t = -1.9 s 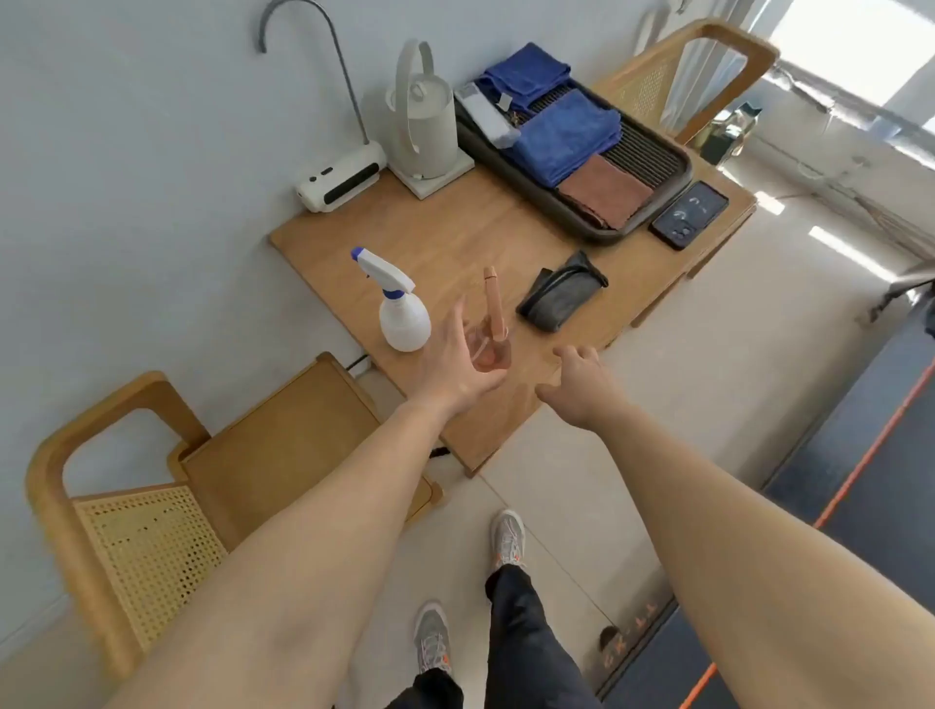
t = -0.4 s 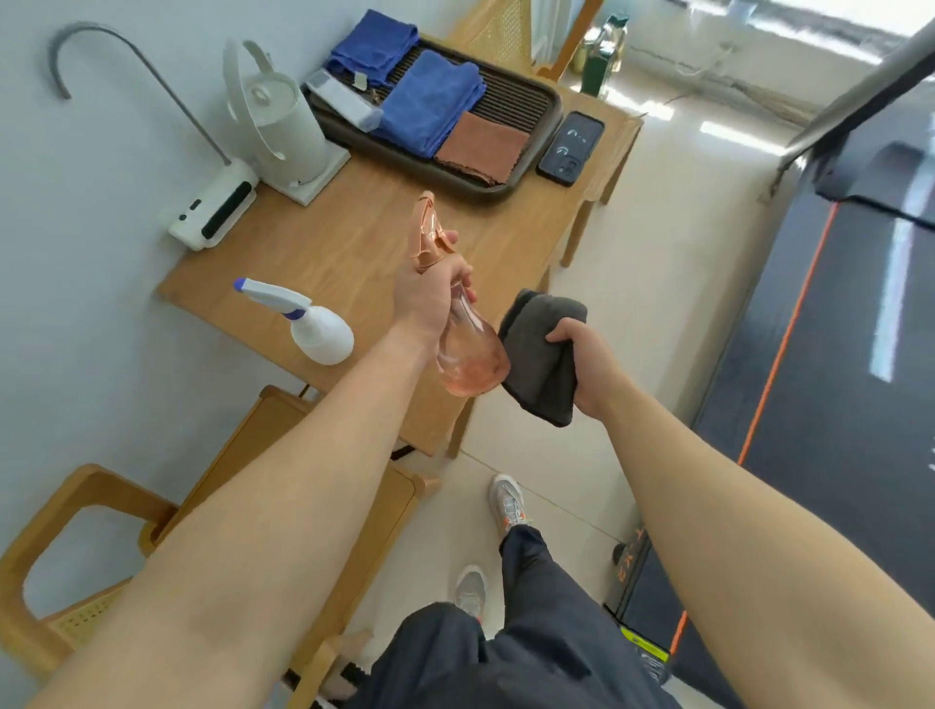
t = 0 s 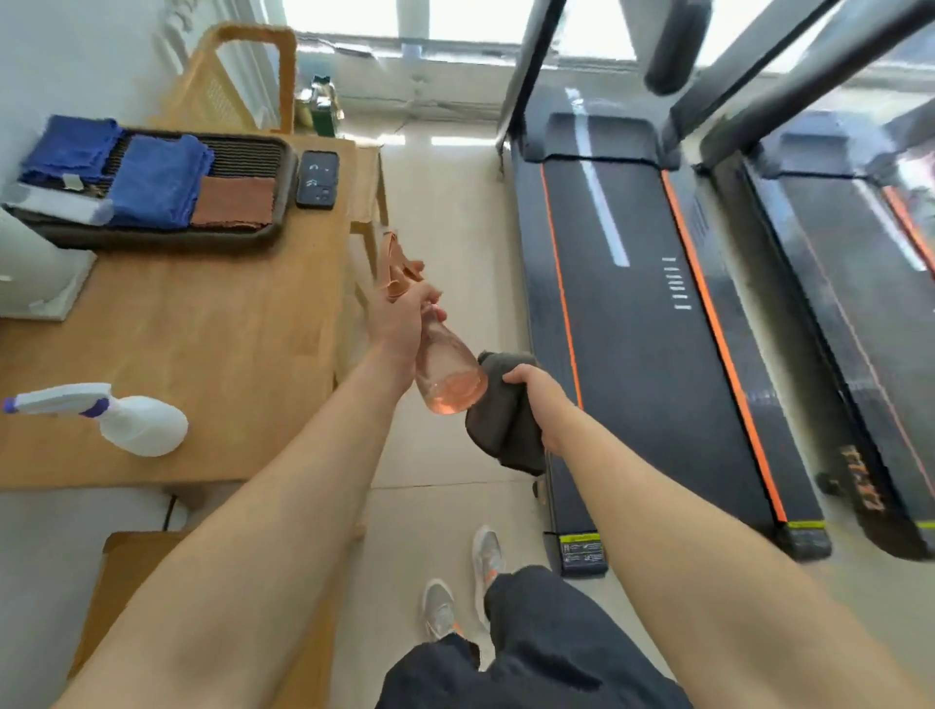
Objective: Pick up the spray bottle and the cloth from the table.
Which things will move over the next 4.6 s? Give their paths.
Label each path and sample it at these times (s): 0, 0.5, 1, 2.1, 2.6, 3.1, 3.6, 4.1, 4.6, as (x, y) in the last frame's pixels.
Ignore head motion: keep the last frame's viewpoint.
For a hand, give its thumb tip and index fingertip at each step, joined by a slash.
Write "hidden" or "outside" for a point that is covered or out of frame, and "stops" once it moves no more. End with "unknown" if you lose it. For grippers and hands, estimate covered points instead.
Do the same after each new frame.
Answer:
orange translucent spray bottle: (434, 344) (707, 366) outside outside outside outside outside outside (923, 228)
dark gray cloth: (504, 412) (750, 473) outside outside outside outside outside outside (923, 218)
left hand: (434, 300)/(429, 273) (746, 328)/(745, 283) outside outside outside outside outside outside (925, 209)/(916, 205)
right hand: (497, 376)/(495, 388) (745, 427)/(722, 432) outside outside outside outside outside outside (915, 208)/(905, 210)

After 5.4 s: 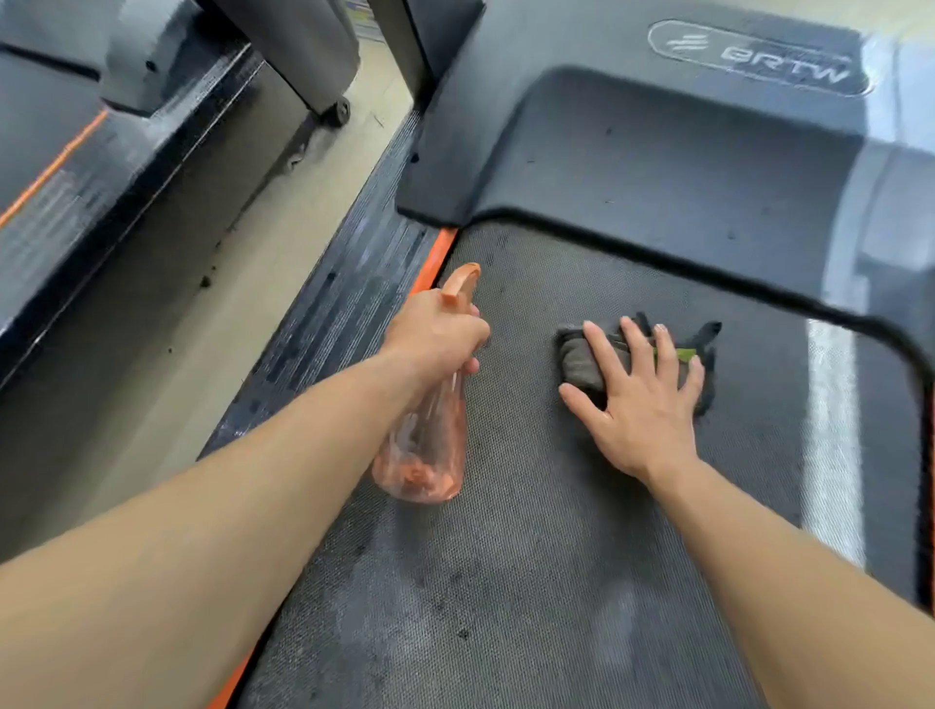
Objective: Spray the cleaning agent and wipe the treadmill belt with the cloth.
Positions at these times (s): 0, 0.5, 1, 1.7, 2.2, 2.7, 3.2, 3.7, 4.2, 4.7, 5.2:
orange translucent spray bottle: (432, 406) (449, 380) (424, 425) (401, 437) (385, 413) (374, 426) (427, 409) (483, 390) (494, 394) (473, 398) (436, 410)
dark gray cloth: (628, 360) (627, 358) (624, 361) (586, 339) (490, 304) (500, 376) (526, 414) (648, 368) (627, 384) (564, 454) (603, 292)
left hand: (489, 336)/(491, 320) (493, 321)/(498, 309) (463, 350)/(465, 347) (444, 362)/(457, 332) (411, 329)/(420, 291) (419, 346)/(439, 317) (485, 342)/(509, 311) (551, 336)/(549, 338) (556, 341)/(548, 346) (518, 323)/(515, 336) (488, 336)/(496, 333)
right hand: (563, 393)/(587, 333) (568, 392)/(598, 335) (569, 391)/(597, 333) (540, 349)/(586, 305) (454, 325)/(484, 288) (464, 397)/(494, 353) (509, 440)/(518, 387) (626, 392)/(647, 344) (602, 413)/(618, 363) (548, 493)/(558, 425) (582, 307)/(610, 266)

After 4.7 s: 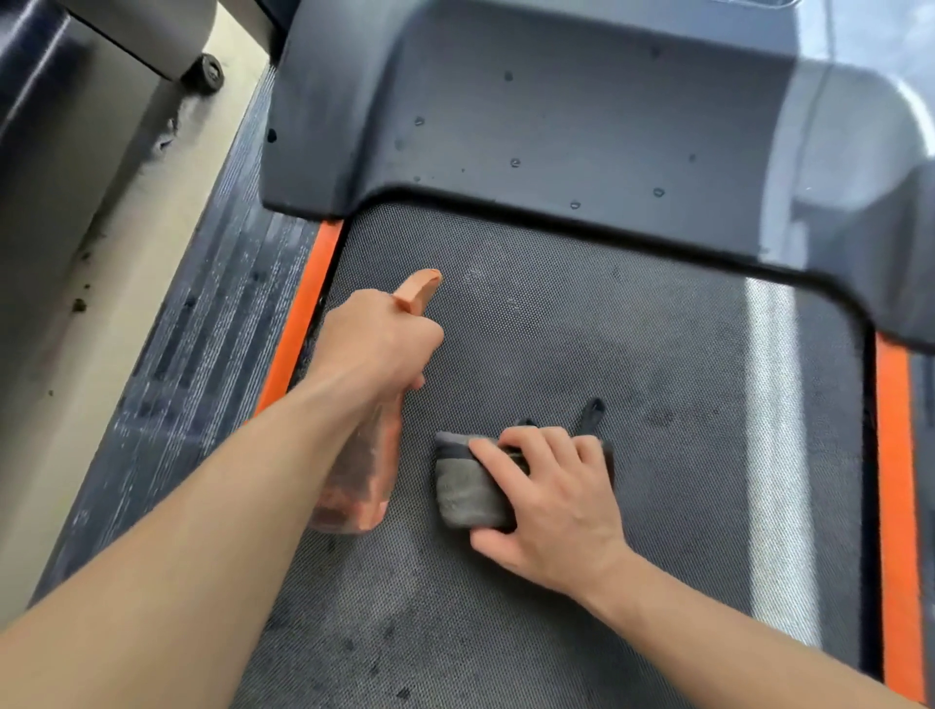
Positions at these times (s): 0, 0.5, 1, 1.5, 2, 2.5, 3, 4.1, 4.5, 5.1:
orange translucent spray bottle: (374, 436) (324, 466) (284, 471) (250, 498) (159, 595) (234, 629) (157, 698) outside outside outside
dark gray cloth: (494, 475) (520, 278) (461, 232) (425, 232) (364, 364) (410, 279) (381, 328) (357, 383) (444, 325) (441, 324)
left hand: (417, 337)/(417, 353) (377, 365)/(389, 356) (319, 367)/(340, 344) (280, 394)/(297, 379) (212, 488)/(248, 440) (286, 498)/(287, 506) (274, 552)/(283, 513) (221, 620)/(243, 591) (256, 608)/(272, 588) (312, 649)/(290, 668)
right hand: (480, 523)/(484, 442) (499, 299)/(525, 247) (444, 260)/(465, 213) (409, 255)/(431, 207) (369, 396)/(365, 335) (396, 304)/(422, 251) (379, 361)/(388, 301) (363, 420)/(368, 355) (436, 352)/(456, 294) (434, 352)/(453, 289)

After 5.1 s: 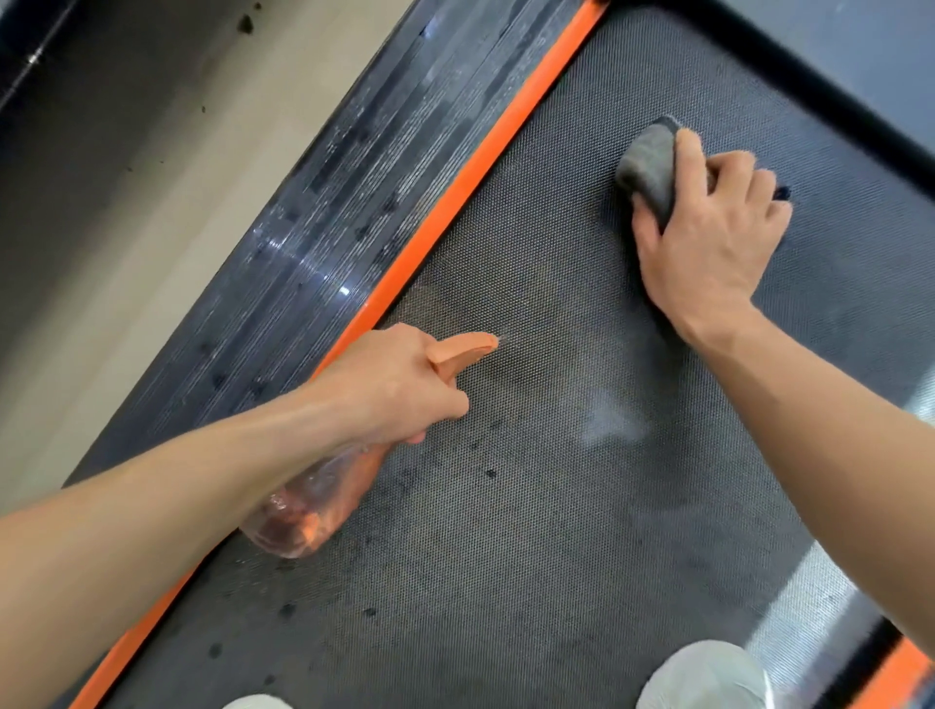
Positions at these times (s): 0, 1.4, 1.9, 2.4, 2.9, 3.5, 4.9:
orange translucent spray bottle: (345, 469) (218, 422) (239, 487) (215, 551) (204, 502) (185, 515) (58, 621)
dark gray cloth: (662, 168) (423, 365) (430, 458) (515, 285) (426, 388) (422, 348) (321, 463)
left hand: (453, 400)/(438, 403) (323, 339)/(336, 332) (341, 398)/(345, 390) (340, 451)/(330, 445) (323, 393)/(320, 387) (286, 429)/(312, 398) (190, 509)/(236, 444)
right hand: (641, 195)/(695, 134) (443, 394)/(425, 323) (455, 495)/(421, 421) (510, 321)/(534, 245) (451, 411)/(420, 355) (410, 388)/(440, 337) (323, 501)/(336, 439)

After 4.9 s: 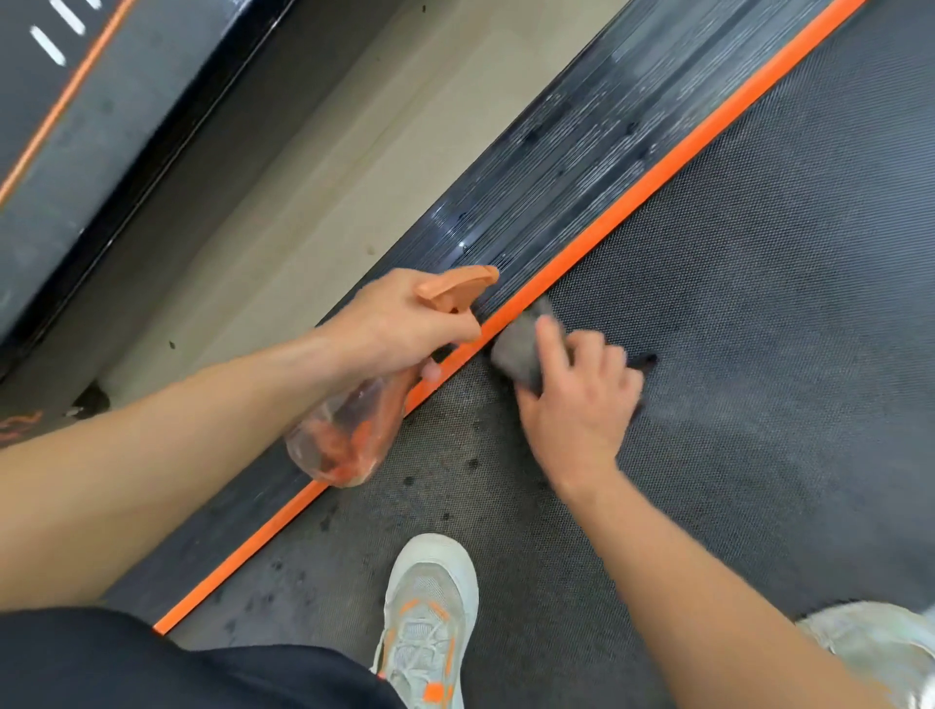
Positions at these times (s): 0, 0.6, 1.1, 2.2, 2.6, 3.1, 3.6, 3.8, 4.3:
orange translucent spray bottle: (375, 399) (428, 359) (655, 307) outside outside outside outside outside outside
dark gray cloth: (530, 345) (516, 394) (845, 320) outside outside outside outside outside outside
left hand: (482, 338)/(511, 297) (533, 293)/(525, 292) (836, 266)/(807, 240) outside outside outside outside outside outside
right hand: (525, 378)/(550, 326) (532, 425)/(528, 366) (814, 338)/(884, 319) outside outside outside outside outside outside

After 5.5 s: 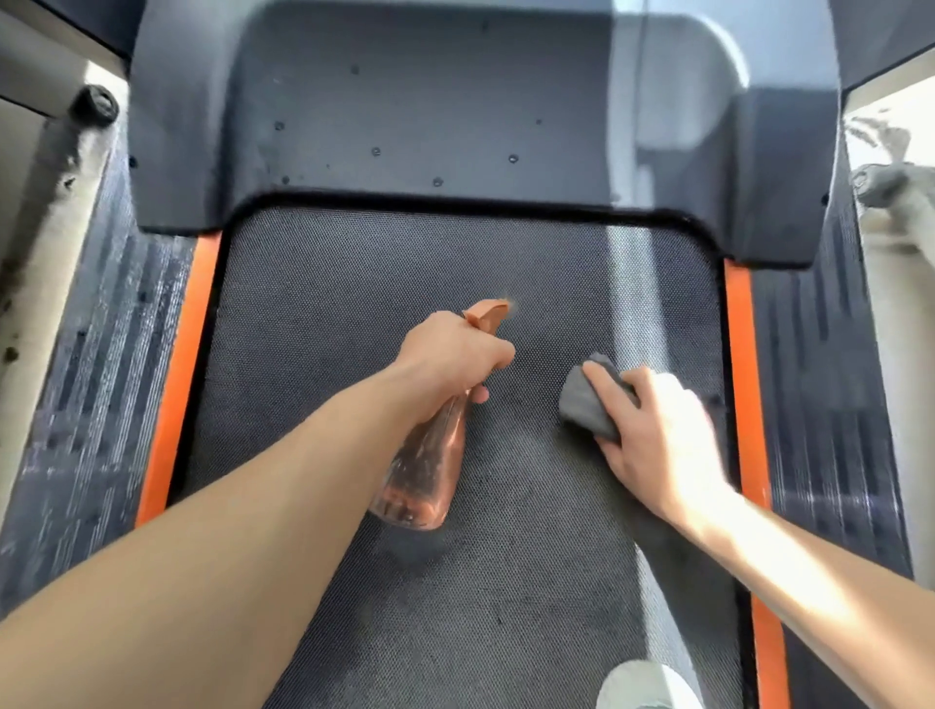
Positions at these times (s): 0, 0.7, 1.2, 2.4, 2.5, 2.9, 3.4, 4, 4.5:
orange translucent spray bottle: (438, 433) (405, 455) (350, 441) (314, 474) (304, 490) (312, 565) (491, 570) (543, 538) (504, 553)
dark gray cloth: (596, 398) (580, 256) (490, 302) (486, 299) (435, 445) (471, 360) (636, 523) (636, 528) (626, 533)
left hand: (504, 354)/(496, 354) (485, 362)/(458, 374) (428, 356)/(414, 356) (378, 391)/(380, 387) (378, 402)/(369, 406) (401, 476)/(395, 454) (581, 498)/(582, 481) (662, 495)/(643, 474) (619, 494)/(613, 472)
right hand: (601, 435)/(598, 360) (568, 275)/(588, 225) (490, 314)/(486, 265) (469, 315)/(491, 272) (426, 474)/(431, 414) (461, 382)/(473, 332) (632, 548)/(638, 499) (629, 550)/(641, 488) (621, 565)/(637, 494)

